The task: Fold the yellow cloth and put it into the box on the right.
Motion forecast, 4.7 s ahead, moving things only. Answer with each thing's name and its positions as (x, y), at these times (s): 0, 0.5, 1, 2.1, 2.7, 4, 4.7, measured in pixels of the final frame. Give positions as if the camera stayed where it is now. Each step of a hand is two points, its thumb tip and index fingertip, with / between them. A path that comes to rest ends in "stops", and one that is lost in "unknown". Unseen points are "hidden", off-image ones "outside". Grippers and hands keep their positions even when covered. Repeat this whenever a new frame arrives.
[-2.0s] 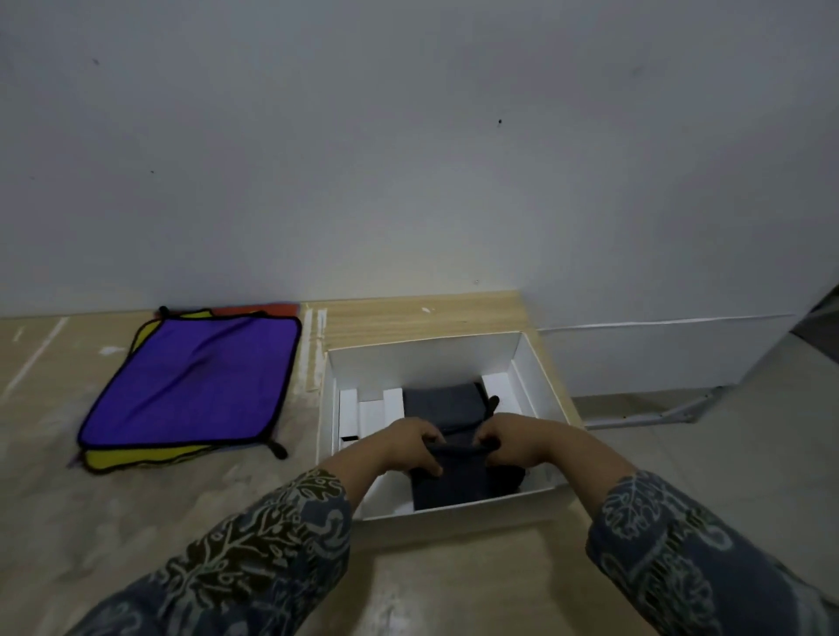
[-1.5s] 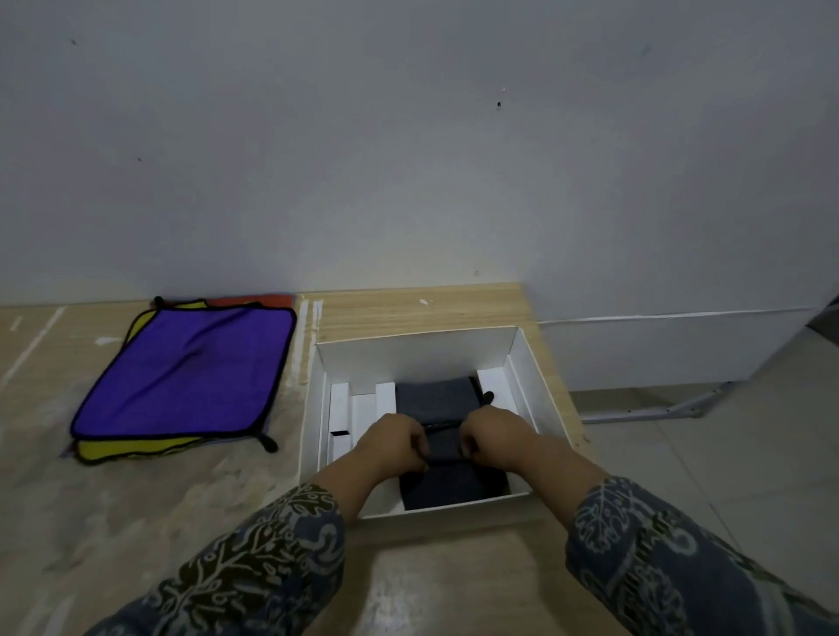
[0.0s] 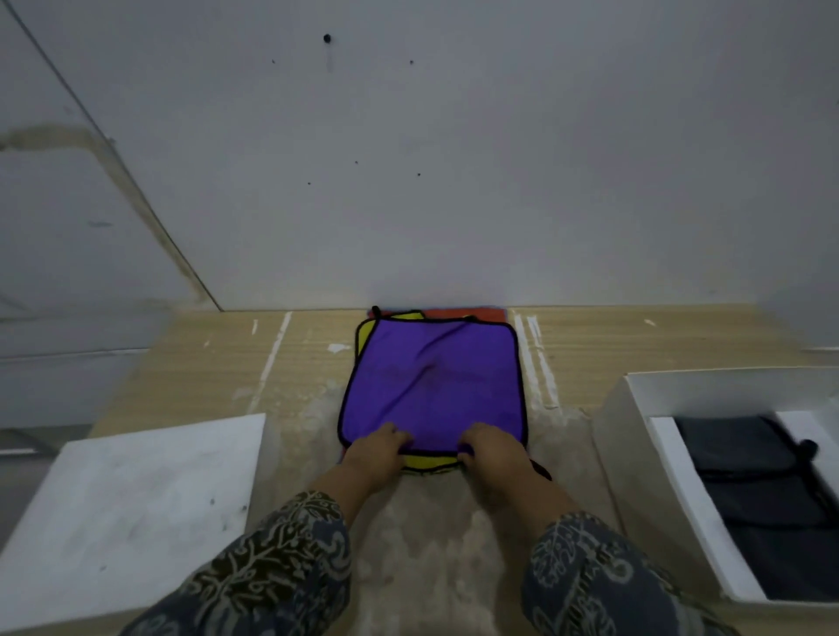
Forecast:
purple cloth with gray back: (435, 384) (432, 377) (431, 373) (442, 583) (438, 546) (435, 513) (441, 510)
left hand: (403, 457)/(410, 433) (418, 445)/(409, 424) (364, 419)/(371, 413) (340, 589)/(338, 591) (390, 508)/(387, 476) (355, 486)/(349, 494) (359, 505)/(334, 498)
right hand: (461, 448)/(463, 438) (465, 469)/(471, 451) (492, 428)/(481, 425) (556, 594)/(538, 573) (486, 512)/(488, 480) (533, 497)/(531, 502) (393, 543)/(423, 485)

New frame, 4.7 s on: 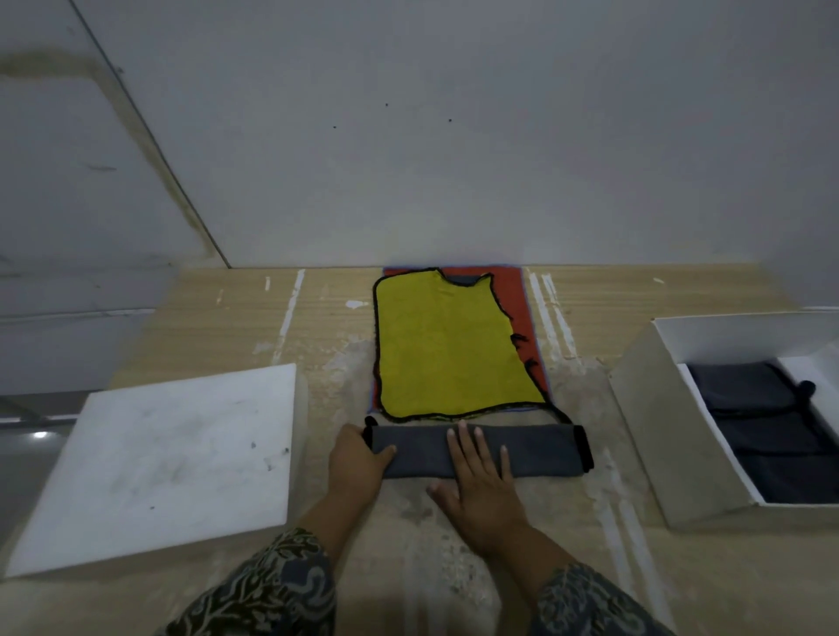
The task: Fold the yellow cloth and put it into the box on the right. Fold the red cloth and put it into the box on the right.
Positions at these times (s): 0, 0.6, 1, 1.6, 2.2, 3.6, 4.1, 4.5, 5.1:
purple cloth with gray back: (475, 450) (522, 449) (546, 455) (535, 436) (718, 347) (699, 398) stops
yellow cloth with gray back: (448, 348) (448, 348) (448, 348) (448, 348) (448, 348) (448, 348) (455, 336) (446, 331) (442, 331)
left hand: (394, 448)/(368, 443) (486, 391)/(498, 418) (530, 451)/(531, 413) (532, 430)/(520, 427) (682, 297)/(649, 293) (588, 383)/(585, 399) (445, 418)/(442, 395) (446, 411)/(440, 392) (409, 388)/(408, 395)
right hand: (434, 479)/(456, 429) (503, 429)/(501, 440) (566, 461)/(563, 414) (553, 444)/(540, 398) (724, 326)/(714, 320) (635, 334)/(629, 334) (509, 399)/(507, 396) (507, 376)/(511, 386) (518, 392)/(517, 396)

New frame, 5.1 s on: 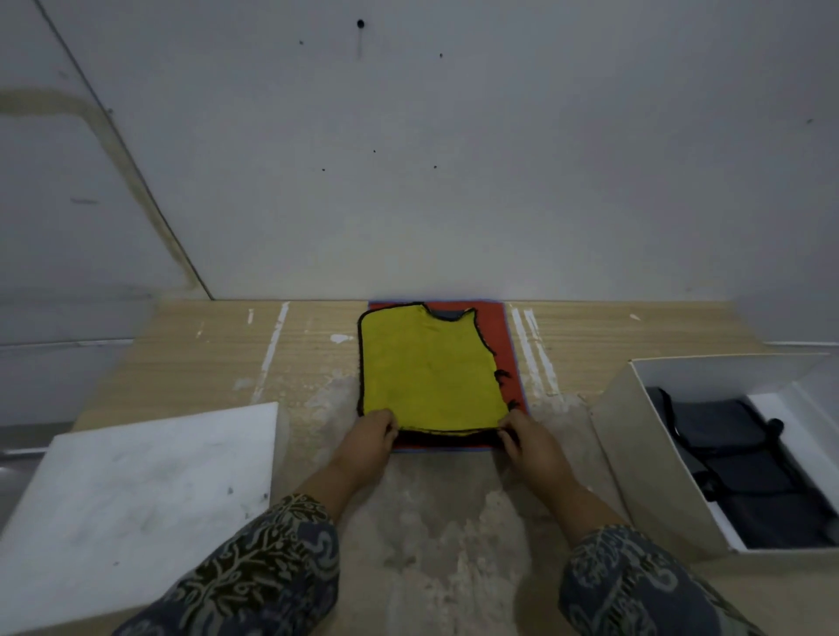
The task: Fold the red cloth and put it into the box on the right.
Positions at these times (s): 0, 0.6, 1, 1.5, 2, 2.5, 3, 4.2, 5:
yellow cloth with gray back: (426, 372) (445, 544) (445, 564) (432, 514) (435, 494) (432, 489) (430, 488) (433, 472) (473, 469)
left hand: (392, 428)/(391, 436) outside/(384, 617) (367, 621)/(367, 616) (367, 479)/(367, 473) (366, 439)/(371, 441) (421, 483)/(411, 468) (377, 540)/(390, 521) (368, 483)/(343, 473) (436, 471)/(426, 472)
right hand: (502, 432)/(501, 436) outside/(542, 635) (543, 609)/(533, 602) (496, 477)/(488, 480) (498, 436)/(486, 432) (461, 473)/(458, 468) (512, 530)/(499, 516) (422, 500)/(429, 447) (495, 447)/(495, 439)

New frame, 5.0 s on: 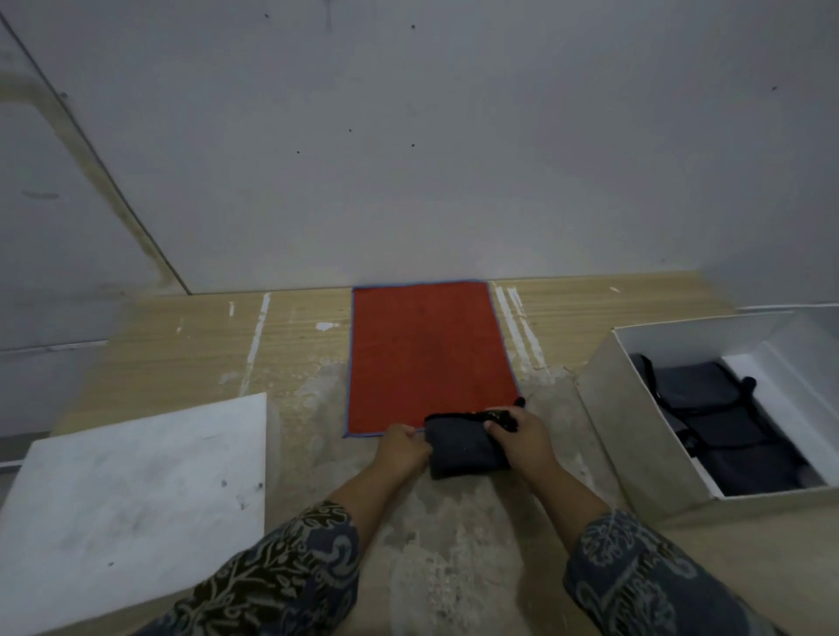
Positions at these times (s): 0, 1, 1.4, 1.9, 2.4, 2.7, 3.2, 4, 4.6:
yellow cloth with gray back: (467, 443) (621, 376) (729, 355) (650, 392) (662, 403) (645, 404) (659, 398) stops
left hand: (431, 448)/(421, 449) (599, 352)/(605, 330) (661, 351)/(628, 329) (650, 383)/(619, 330) (651, 383)/(622, 331) (657, 381)/(621, 330) (647, 376)/(603, 340) (390, 421)/(391, 414) (386, 412)/(391, 406)
right hand: (487, 421)/(487, 413) (605, 369)/(594, 350) (723, 336)/(708, 335) (660, 393)/(645, 379) (655, 380)/(655, 338) (625, 406)/(624, 361) (666, 364)/(650, 371) (504, 422)/(497, 411) (503, 418)/(492, 406)

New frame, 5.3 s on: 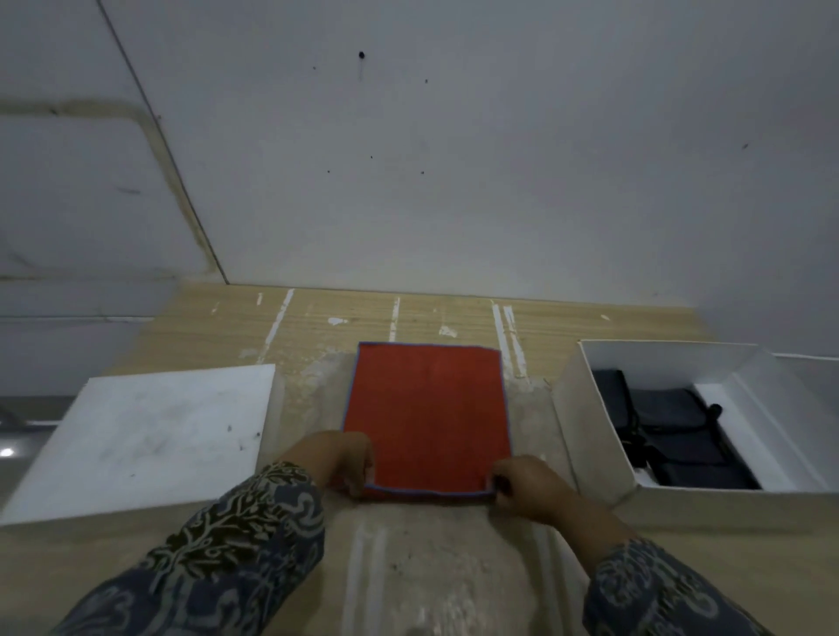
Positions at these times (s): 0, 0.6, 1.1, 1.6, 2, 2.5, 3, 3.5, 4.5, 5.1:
red cloth with blue trim: (427, 418) (427, 430) (428, 424) (427, 414) (427, 414) (427, 425) (425, 421) (431, 420) (470, 426) (463, 427)
left hand: (353, 494)/(356, 490) (358, 414)/(357, 422) (365, 364)/(366, 361) (416, 431)/(407, 413) (373, 435)/(379, 428) (361, 421)/(350, 425) (358, 390)/(347, 384) (359, 396)/(353, 406) (466, 413)/(466, 390) (449, 408)/(426, 391)
right hand: (498, 494)/(493, 491) (511, 420)/(499, 412) (497, 378)/(491, 376) (442, 428)/(452, 423) (500, 463)/(493, 456) (502, 436)/(497, 428) (493, 397)/(495, 381) (402, 413)/(416, 397) (503, 403)/(508, 377) (490, 420)/(493, 394)

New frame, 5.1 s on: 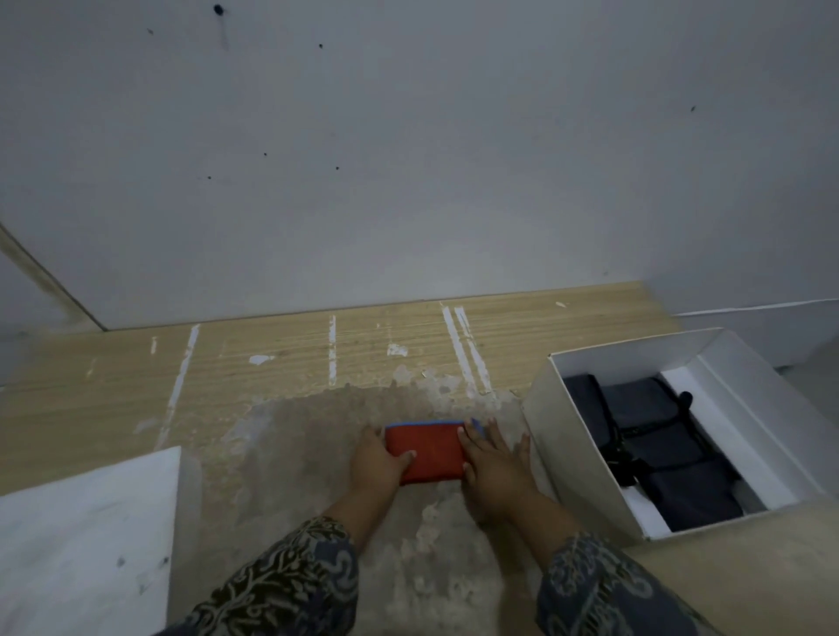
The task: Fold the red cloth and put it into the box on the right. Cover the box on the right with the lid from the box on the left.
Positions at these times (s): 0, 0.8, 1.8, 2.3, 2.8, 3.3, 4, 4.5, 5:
red cloth with blue trim: (430, 451) (567, 332) (603, 406) (597, 408) (636, 388) stops
white box lid: (79, 553) (79, 553) (79, 553) (79, 553) (79, 553) (79, 553) (71, 579) (113, 489) (388, 362)
left hand: (413, 452)/(383, 433) (622, 361)/(589, 346) (626, 392)/(613, 377) (630, 409)/(608, 377) (607, 361)/(598, 350) (220, 452)/(223, 425) outside outside (253, 364)/(236, 372)
right hand: (462, 459)/(459, 423) (636, 337)/(632, 305) (684, 395)/(691, 380) (685, 403)/(676, 385) (638, 361)/(644, 372) (277, 464)/(267, 466) (123, 544)/(161, 511) (188, 466)/(210, 428) (520, 348)/(510, 326)

